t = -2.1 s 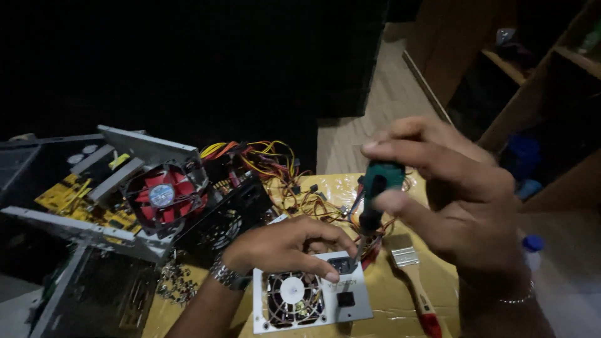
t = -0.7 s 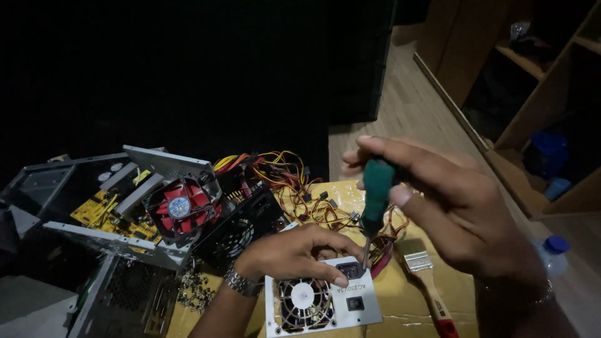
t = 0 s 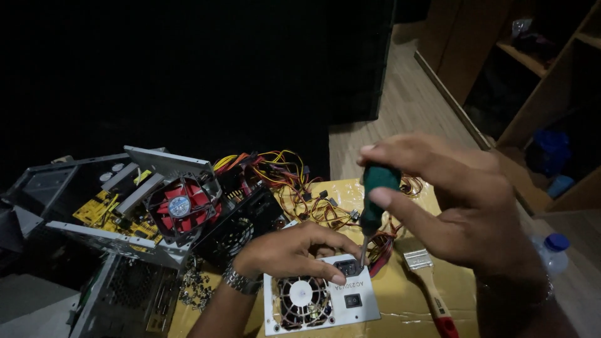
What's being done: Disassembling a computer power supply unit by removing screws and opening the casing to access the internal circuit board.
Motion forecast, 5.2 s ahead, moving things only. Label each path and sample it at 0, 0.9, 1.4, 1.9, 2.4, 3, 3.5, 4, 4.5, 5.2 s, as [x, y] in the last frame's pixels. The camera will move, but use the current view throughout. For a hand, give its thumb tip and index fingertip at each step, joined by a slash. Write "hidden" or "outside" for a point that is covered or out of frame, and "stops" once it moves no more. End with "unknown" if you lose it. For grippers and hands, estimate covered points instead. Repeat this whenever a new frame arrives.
white power supply unit with fan grille: [319, 296] [307, 289] [306, 289] [313, 292] stops
green-handled screwdriver: [375, 207] [409, 264] [407, 279] [415, 285] [415, 281] stops
left hand: [342, 280]/[358, 261] [321, 277]/[345, 239] [319, 276]/[344, 232] [315, 281]/[345, 237] [316, 283]/[345, 240] [318, 283]/[336, 248] [318, 284]/[348, 237] [315, 282]/[342, 242] [318, 282]/[341, 244] [316, 284]/[348, 235]
right hand: [380, 203]/[374, 161] [358, 257]/[346, 246] [354, 257]/[360, 255] [360, 261]/[365, 260] [369, 265]/[369, 264] [362, 259]/[366, 262] [365, 264]/[369, 266] [364, 261]/[369, 263] [362, 264]/[367, 264] [368, 264]/[368, 259]

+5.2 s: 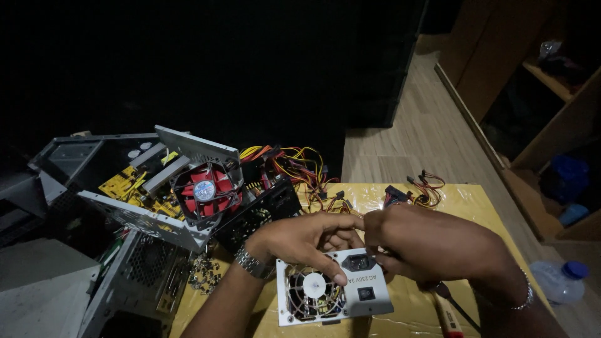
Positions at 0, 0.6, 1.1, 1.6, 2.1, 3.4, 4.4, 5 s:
white power supply unit with fan grille: [334, 288] [335, 289] [335, 289] [334, 290] [333, 286] [323, 337] [310, 334] [308, 336]
green-handled screwdriver: [439, 287] [440, 287] [438, 287] [437, 290] hidden hidden [385, 313] [379, 317]
left hand: [338, 279]/[371, 236] [338, 278]/[372, 236] [339, 278]/[371, 237] [340, 278]/[366, 243] [342, 278]/[375, 233] [332, 335]/[374, 312] [315, 326]/[355, 296] [311, 327]/[352, 296]
right hand: [390, 266]/[390, 261] [389, 266]/[393, 264] [391, 270]/[388, 264] [386, 262]/[393, 267] [393, 248]/[401, 249] [425, 232]/[415, 236] [496, 304]/[504, 289] [515, 303]/[518, 296]

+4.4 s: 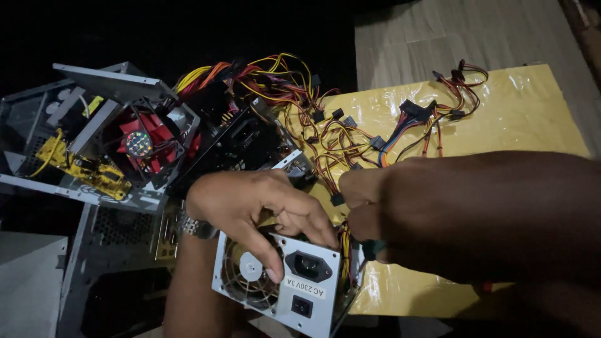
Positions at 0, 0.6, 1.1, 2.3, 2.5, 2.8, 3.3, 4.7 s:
white power supply unit with fan grille: [282, 279] [279, 282] [283, 265] [275, 271] [275, 271] [275, 271] [275, 271] [299, 283]
green-handled screwdriver: [374, 249] [369, 251] [488, 172] [346, 284] [363, 272] [371, 247] [364, 257] [300, 267]
left hand: [275, 281]/[324, 244] [270, 282]/[320, 245] [298, 248]/[347, 211] [300, 210]/[310, 210] [283, 206]/[283, 204] [170, 250]/[168, 252] [199, 258]/[194, 250] [328, 326]/[276, 278]
right hand: [520, 239]/[537, 219] [550, 236]/[556, 227] [536, 177]/[522, 150] [379, 276]/[358, 259] [392, 277]/[374, 248] [406, 235]/[387, 213] [398, 249]/[378, 223] [278, 270]/[288, 192]

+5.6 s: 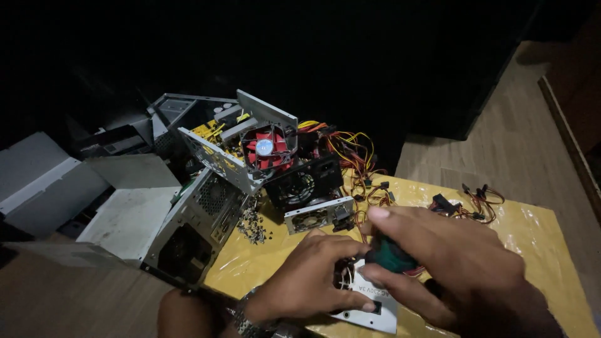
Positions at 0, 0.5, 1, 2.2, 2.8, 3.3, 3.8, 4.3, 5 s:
green-handled screwdriver: [389, 253] [389, 254] [392, 268] [395, 243] [394, 231] [396, 230] [392, 234] [398, 231] [398, 229]
left hand: [368, 314]/[369, 254] [371, 317]/[368, 266] [375, 311]/[352, 277] [372, 315]/[369, 273] [374, 319]/[372, 267] stops
right hand: [372, 285]/[382, 215] [377, 272]/[381, 227] [384, 301]/[382, 257] [381, 260]/[395, 214] [420, 233]/[396, 181] [426, 231]/[406, 180] [412, 251]/[389, 197] [403, 252]/[404, 193] [428, 231]/[411, 177]

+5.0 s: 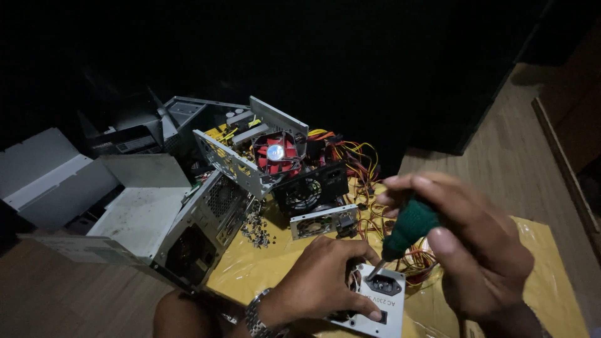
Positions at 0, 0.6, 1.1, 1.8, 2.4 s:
green-handled screwdriver: [405, 233] [406, 232] [406, 233] [408, 220] [451, 198]
left hand: [374, 321]/[375, 270] [373, 319]/[374, 270] [374, 320]/[376, 269] [362, 285]/[368, 271] [366, 273]/[363, 277]
right hand: [433, 236]/[419, 183] [412, 250]/[407, 187] [405, 247]/[407, 187] [421, 229]/[430, 169] [446, 213]/[455, 158]

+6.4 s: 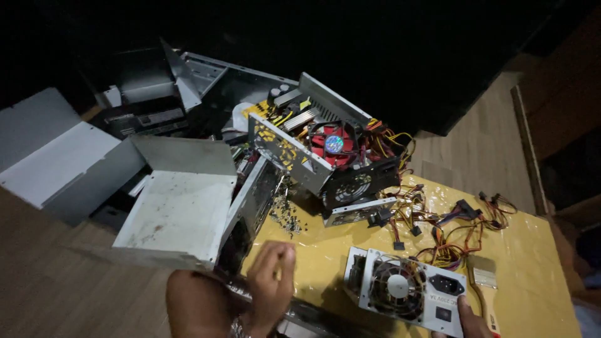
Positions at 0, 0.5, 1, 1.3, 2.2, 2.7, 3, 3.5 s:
white power supply unit with fan grille: hidden [408, 292] [401, 295] [392, 288] [404, 285] [402, 291] [411, 298] [411, 294]
green-handled screwdriver: hidden outside [547, 313] [584, 322] stops
black AC power socket: [446, 284] [446, 284] [446, 284] [446, 284] [471, 292] [449, 302] [459, 314] [455, 315]
left hand: [293, 255]/[297, 251] [402, 302]/[380, 263] [397, 309]/[387, 268] [388, 302]/[372, 255] [440, 328]/[433, 301] [441, 333]/[436, 305] [467, 326]/[472, 302] outside/[465, 313]

